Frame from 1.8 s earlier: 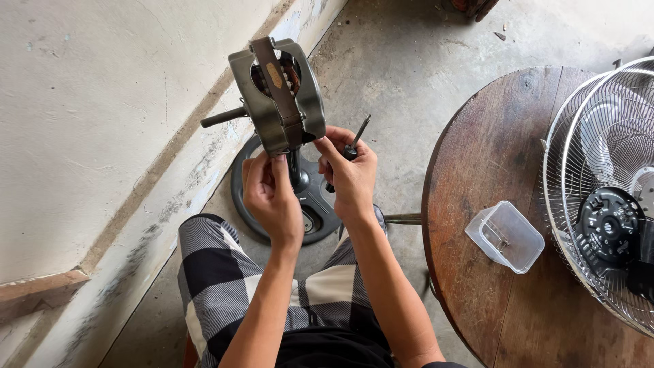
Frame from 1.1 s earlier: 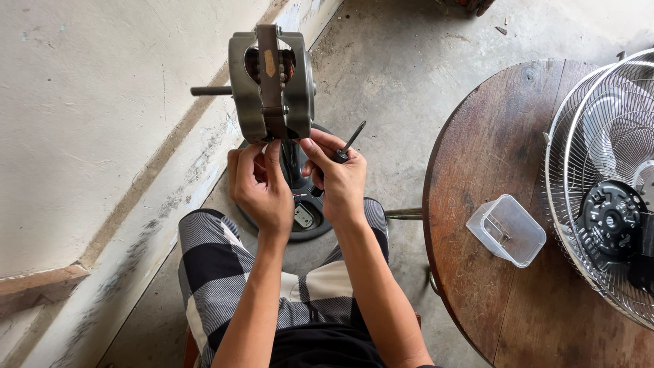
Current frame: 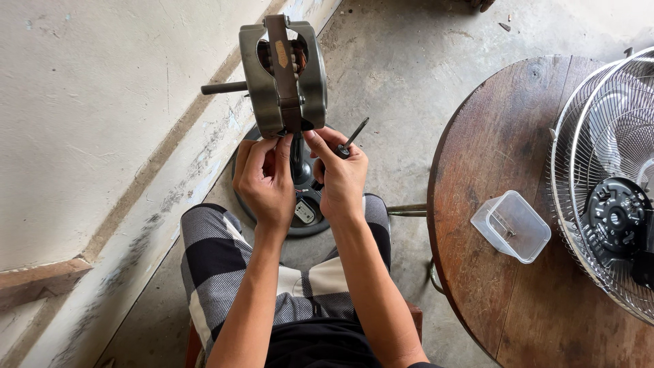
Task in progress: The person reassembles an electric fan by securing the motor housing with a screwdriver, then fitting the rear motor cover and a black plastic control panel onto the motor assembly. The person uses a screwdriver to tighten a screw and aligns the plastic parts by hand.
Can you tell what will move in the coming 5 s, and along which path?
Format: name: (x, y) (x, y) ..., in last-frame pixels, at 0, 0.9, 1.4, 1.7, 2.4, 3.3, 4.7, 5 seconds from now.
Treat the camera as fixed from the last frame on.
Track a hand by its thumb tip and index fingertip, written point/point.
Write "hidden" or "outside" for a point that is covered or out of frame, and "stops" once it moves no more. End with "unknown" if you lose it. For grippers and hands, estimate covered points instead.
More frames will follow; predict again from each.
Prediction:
left hand: (288, 139)/(285, 140) (287, 138)/(284, 139) (288, 139)/(283, 140) (288, 139)/(283, 140) (283, 144)/(282, 135) (275, 148)/(277, 134) stops

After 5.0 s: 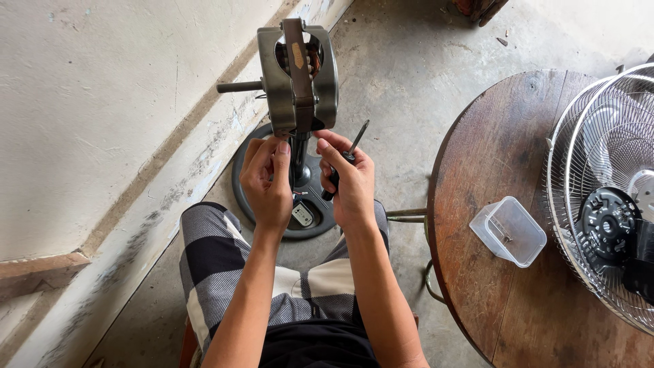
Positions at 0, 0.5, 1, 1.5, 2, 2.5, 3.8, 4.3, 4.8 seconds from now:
black-handled screwdriver: (347, 158) (345, 157) (346, 159) (350, 165) (326, 186) (307, 199) (249, 145) (250, 138) (247, 129)
left hand: (283, 145)/(289, 139) (284, 147)/(289, 136) (282, 149)/(289, 136) (292, 157)/(295, 137) (297, 188)/(302, 183) (293, 213)/(301, 207) (252, 152)/(246, 140) (252, 147)/(246, 136) (247, 135)/(245, 126)
right hand: (321, 144)/(318, 134) (321, 144)/(318, 131) (325, 144)/(321, 130) (329, 150)/(326, 134) (324, 167)/(307, 176) (302, 174)/(282, 186) (339, 123)/(328, 117) (328, 120)/(319, 116) (325, 121)/(324, 117)

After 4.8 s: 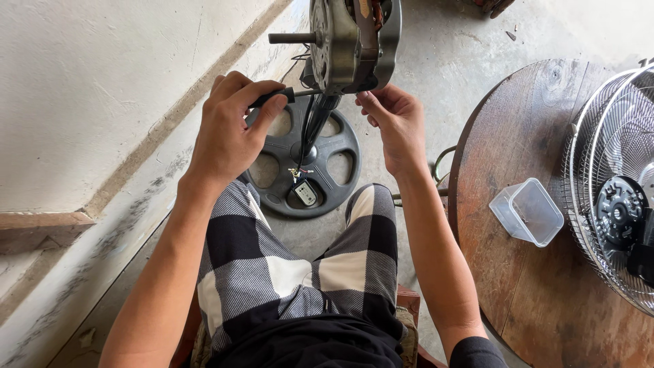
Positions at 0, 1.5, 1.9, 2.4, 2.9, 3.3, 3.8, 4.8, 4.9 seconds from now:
left hand: (285, 101)/(281, 93) (285, 94)/(278, 89) (286, 98)/(280, 85) (289, 99)/(286, 82) (283, 97)/(280, 100) (286, 101)/(284, 96) (286, 103)/(280, 91) (292, 102)/(287, 73) (292, 101)/(283, 96)

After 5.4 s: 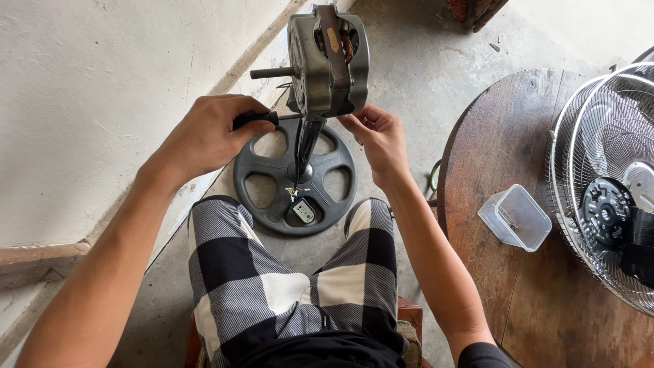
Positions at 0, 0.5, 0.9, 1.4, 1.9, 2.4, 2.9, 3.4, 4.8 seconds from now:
left hand: (272, 129)/(268, 125) (272, 131)/(267, 120) (269, 130)/(269, 114) (266, 124)/(269, 123) (275, 126)/(267, 124) (280, 123)/(275, 117) (275, 129)/(276, 118) (276, 132)/(276, 114) (288, 124)/(287, 121)

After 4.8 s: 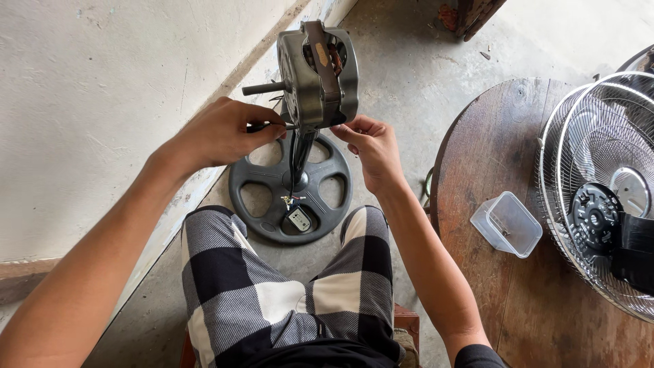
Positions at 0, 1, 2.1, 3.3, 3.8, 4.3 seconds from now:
left hand: (280, 132)/(280, 129) (275, 137)/(279, 119) (279, 136)/(273, 130) (279, 142)/(268, 131) (276, 137)/(267, 124) (275, 138)/(264, 132)

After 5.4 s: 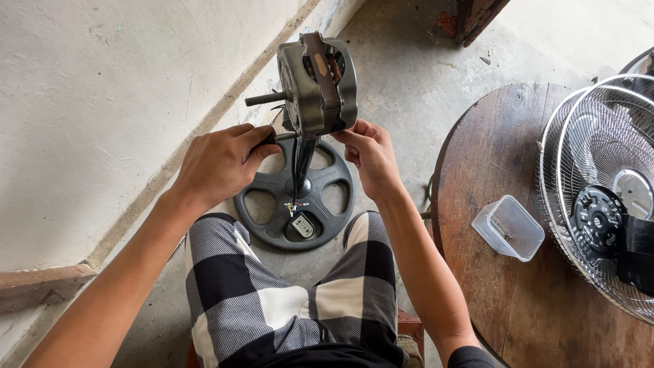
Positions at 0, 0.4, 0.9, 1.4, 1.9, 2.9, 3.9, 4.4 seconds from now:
left hand: (279, 151)/(272, 137) (277, 150)/(271, 132) (261, 141)/(272, 130) (275, 147)/(263, 136) (279, 144)/(282, 145) (267, 144)/(282, 130) (274, 152)/(261, 145) (275, 142)/(272, 144)

